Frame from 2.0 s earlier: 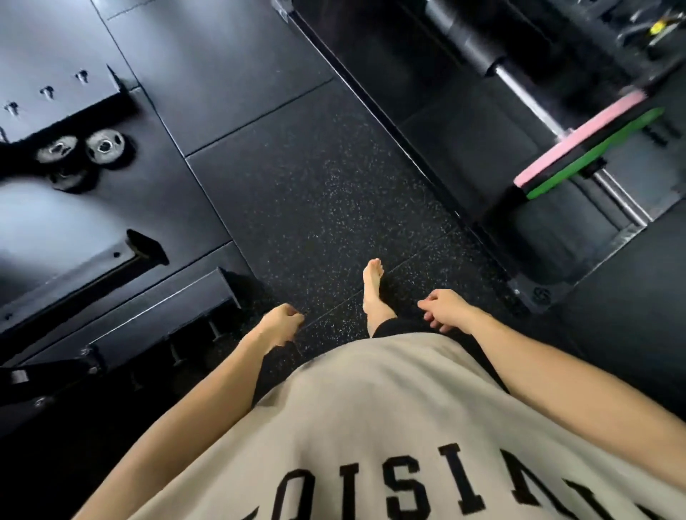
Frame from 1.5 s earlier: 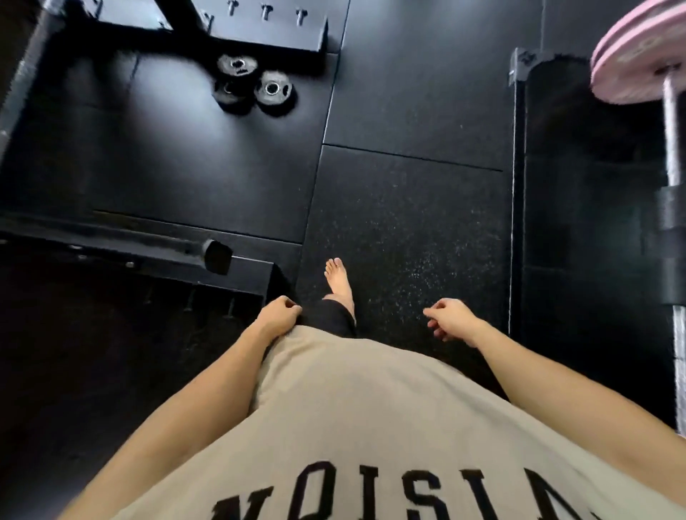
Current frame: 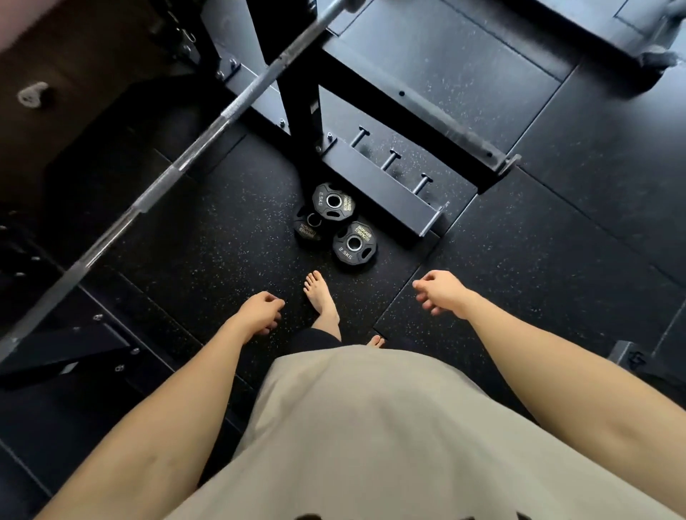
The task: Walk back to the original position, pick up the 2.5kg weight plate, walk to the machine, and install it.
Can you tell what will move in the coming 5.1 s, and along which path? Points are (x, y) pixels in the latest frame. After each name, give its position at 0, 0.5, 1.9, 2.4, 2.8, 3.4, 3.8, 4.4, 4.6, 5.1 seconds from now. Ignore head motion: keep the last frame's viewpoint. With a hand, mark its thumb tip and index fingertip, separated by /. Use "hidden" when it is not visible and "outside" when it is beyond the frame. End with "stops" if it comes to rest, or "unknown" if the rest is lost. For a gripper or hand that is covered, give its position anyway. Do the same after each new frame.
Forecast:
black 2.5 kg weight plate: (333, 201) (333, 201) (327, 204) (316, 167) (283, 91) (255, 285) outside outside hidden hidden
left hand: (281, 297)/(282, 302) (290, 242)/(293, 246) (312, 213)/(310, 213) (293, 187)/(291, 181) (243, 121)/(239, 124) (293, 412)/(247, 404) outside outside unknown
right hand: (414, 279)/(415, 286) (369, 213)/(369, 219) (343, 209)/(346, 208) (342, 163)/(345, 165) (330, 75)/(331, 84) (286, 214)/(254, 213) outside outside outside unknown

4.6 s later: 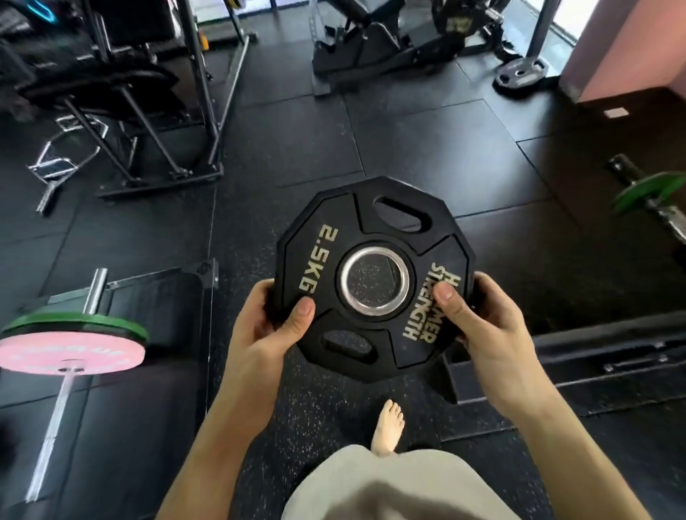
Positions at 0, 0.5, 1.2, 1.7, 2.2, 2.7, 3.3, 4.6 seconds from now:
black 2.5 kg weight plate: (374, 281) (388, 90) outside outside outside outside outside hidden
left hand: (315, 292)/(315, 278) (346, 88)/(347, 91) outside outside outside outside outside unknown
right hand: (440, 281)/(432, 272) (426, 85)/(424, 94) outside outside outside outside outside unknown

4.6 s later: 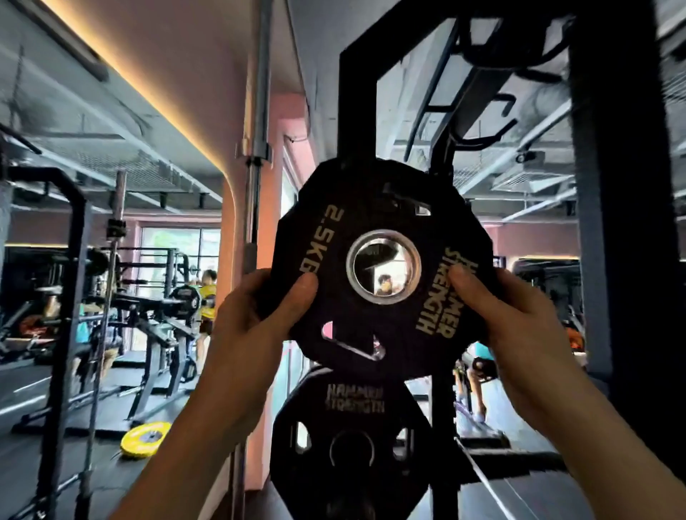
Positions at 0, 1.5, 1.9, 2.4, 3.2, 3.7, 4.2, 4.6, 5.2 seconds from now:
black 2.5 kg weight plate: (383, 267) (356, 208) (365, 224) hidden hidden hidden hidden hidden hidden
left hand: (312, 280)/(311, 270) (321, 237)/(298, 212) (338, 399)/(327, 383) outside unknown
right hand: (456, 271)/(442, 264) (412, 221)/(408, 235) (437, 345)/(427, 363) outside unknown

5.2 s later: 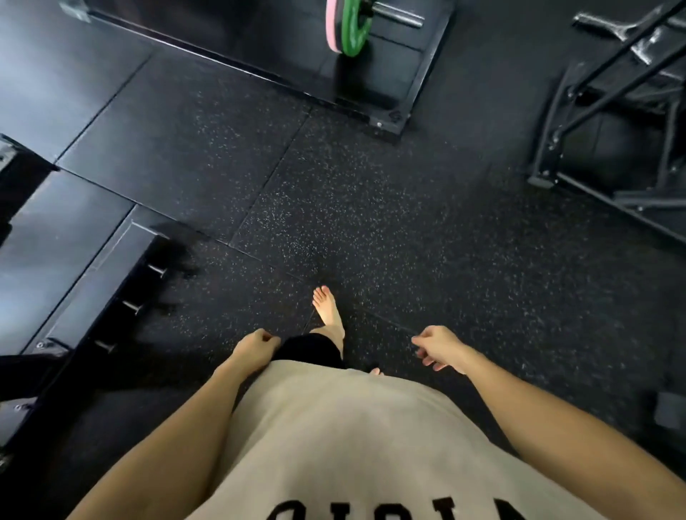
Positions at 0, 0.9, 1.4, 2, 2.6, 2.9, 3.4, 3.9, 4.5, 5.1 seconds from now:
left hand: (277, 333)/(272, 336) (206, 129)/(209, 140) (151, 95)/(159, 107) (0, 57)/(9, 65) outside outside outside outside outside outside
right hand: (412, 331)/(415, 339) (291, 77)/(295, 77) (196, 20)/(201, 19) outside outside outside outside outside outside outside

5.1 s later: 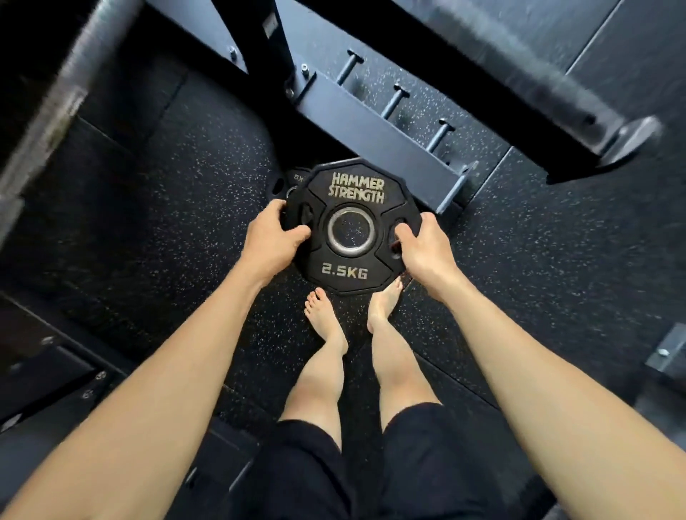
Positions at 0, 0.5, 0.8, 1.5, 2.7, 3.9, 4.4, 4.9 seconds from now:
black 2.5 kg weight plate: (350, 231) (118, 455) hidden hidden hidden hidden hidden hidden

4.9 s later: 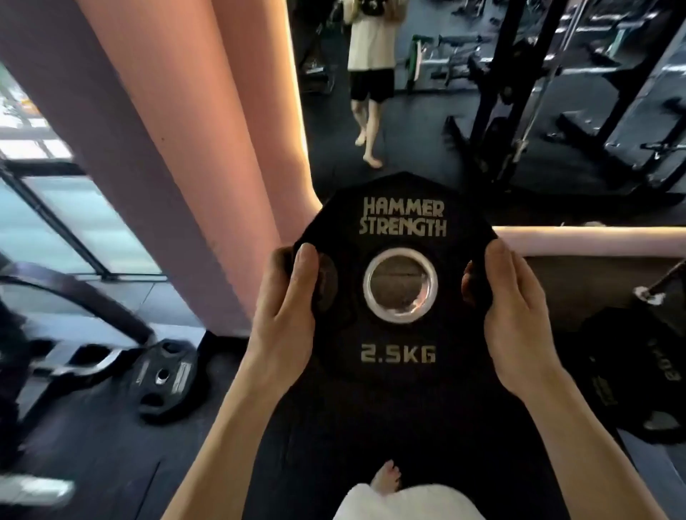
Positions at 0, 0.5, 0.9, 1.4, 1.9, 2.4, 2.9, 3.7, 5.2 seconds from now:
black 2.5 kg weight plate: (400, 285) (502, 114) outside outside outside hidden hidden hidden hidden
left hand: (313, 235)/(322, 262) (444, 77)/(448, 102) outside outside outside unknown
right hand: (494, 230)/(459, 249) (590, 77)/(562, 116) outside outside unknown

